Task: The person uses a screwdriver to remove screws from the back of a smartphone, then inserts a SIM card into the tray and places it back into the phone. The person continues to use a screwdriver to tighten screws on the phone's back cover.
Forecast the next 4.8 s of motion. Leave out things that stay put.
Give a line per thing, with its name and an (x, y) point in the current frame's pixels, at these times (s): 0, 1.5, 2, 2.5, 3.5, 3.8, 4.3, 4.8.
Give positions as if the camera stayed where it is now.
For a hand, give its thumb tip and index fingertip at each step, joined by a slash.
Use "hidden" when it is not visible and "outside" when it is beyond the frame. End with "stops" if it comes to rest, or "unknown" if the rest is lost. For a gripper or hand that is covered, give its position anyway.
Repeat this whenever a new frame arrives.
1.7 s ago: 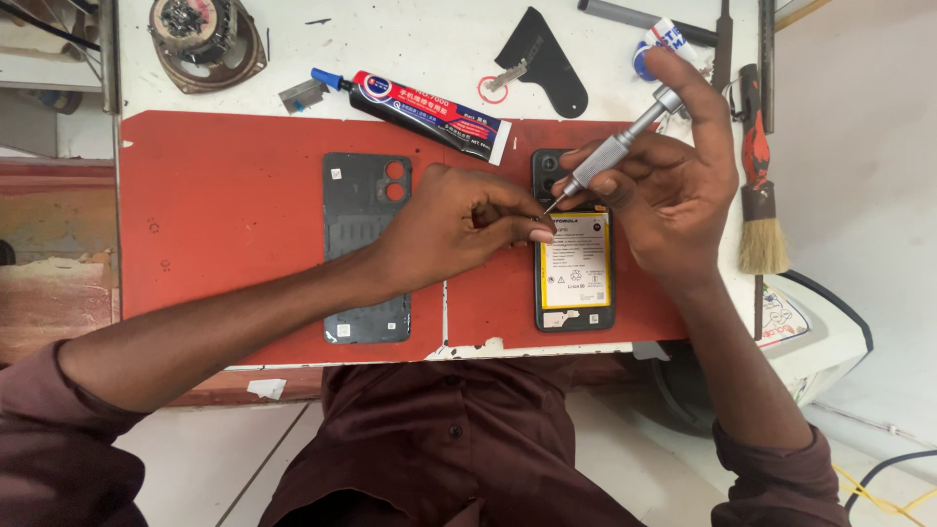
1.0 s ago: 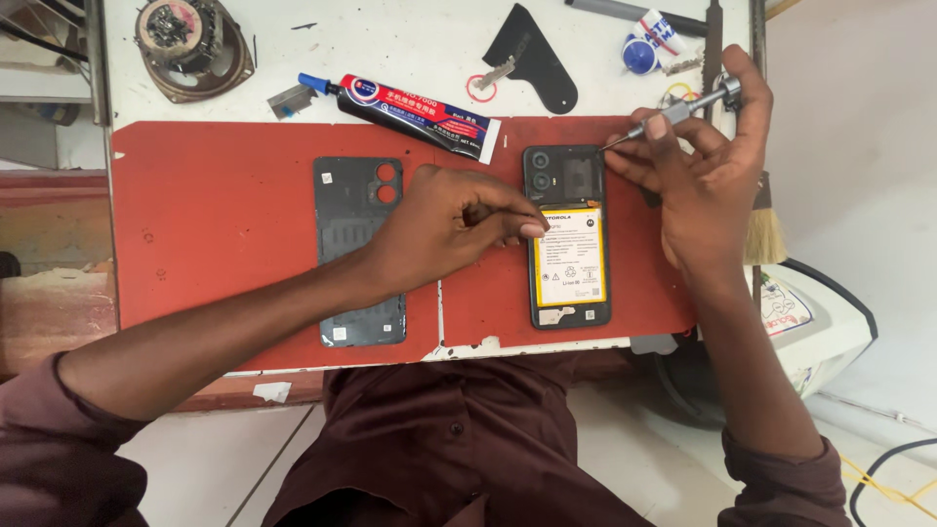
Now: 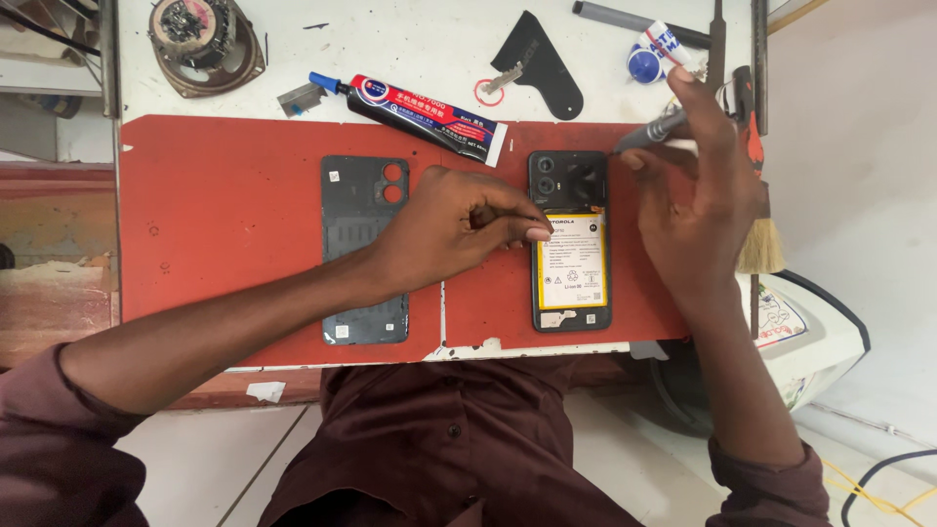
silver precision screwdriver: (666, 126) (659, 117) (611, 198) (623, 196) (624, 193) (633, 188) (596, 104) (591, 108)
right hand: (653, 148)/(683, 82) (635, 137)/(685, 67) (593, 209)/(683, 141) (638, 205)/(700, 143) (609, 206)/(691, 139) (618, 197)/(704, 134) (583, 111)/(641, 32) (577, 114)/(631, 41)

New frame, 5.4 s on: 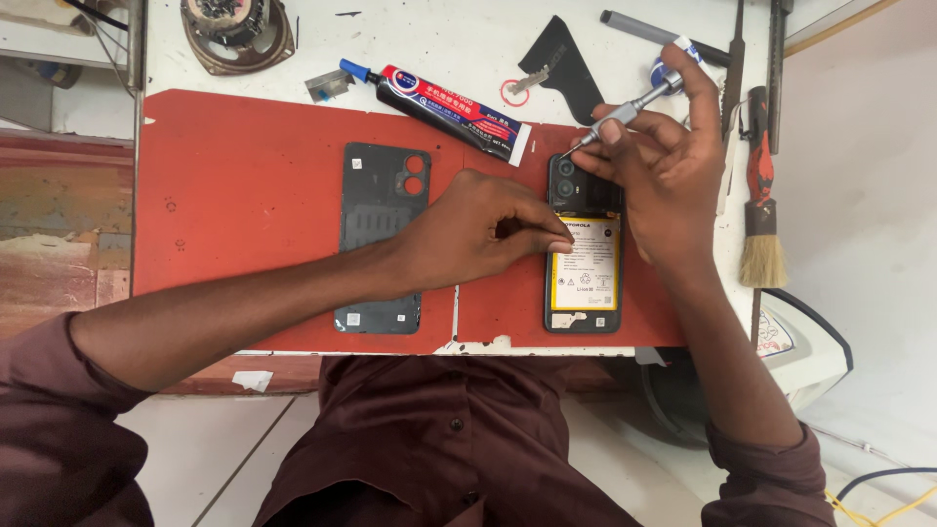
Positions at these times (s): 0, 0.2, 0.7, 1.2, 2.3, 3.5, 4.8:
silver precision screwdriver: (624, 114) (622, 111) (600, 124) (605, 122) (601, 133) (598, 135) (663, 307)
left hand: (562, 249)/(567, 235) (561, 249)/(566, 235) (560, 249)/(567, 235) (563, 250)/(566, 237) (545, 280)/(574, 269) (548, 283)/(572, 269) (556, 280)/(572, 260)
right hand: (607, 124)/(672, 51) (604, 124)/(674, 45) (609, 133)/(608, 76) (620, 129)/(618, 71) (594, 151)/(604, 94) (601, 140)/(604, 96) (602, 355)/(620, 273)

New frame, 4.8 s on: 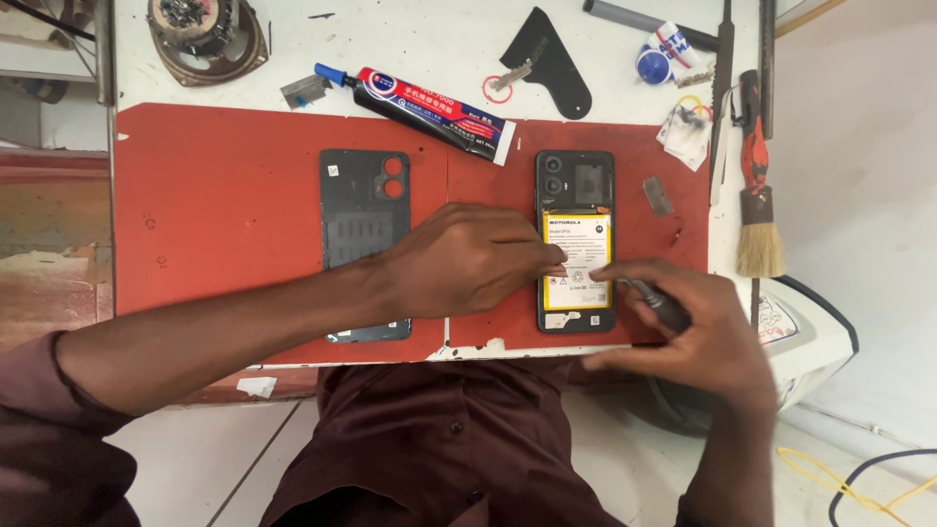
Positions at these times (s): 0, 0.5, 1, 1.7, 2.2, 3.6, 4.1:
silver precision screwdriver: (654, 300) (678, 249) (652, 230) (675, 237) (673, 245) stops
black smartphone with exposed yellow-edged battery: (575, 242) (574, 217) stops
left hand: (543, 276)/(558, 255) (545, 266)/(556, 247) (548, 261)/(556, 242) (543, 263)/(559, 247) (529, 275)/(558, 270) stops
right hand: (594, 350)/(609, 266) (636, 269)/(676, 199) (643, 235)/(737, 184) (673, 242)/(742, 181) (679, 247)/(718, 186) (663, 255)/(716, 191) (663, 253)/(714, 190)

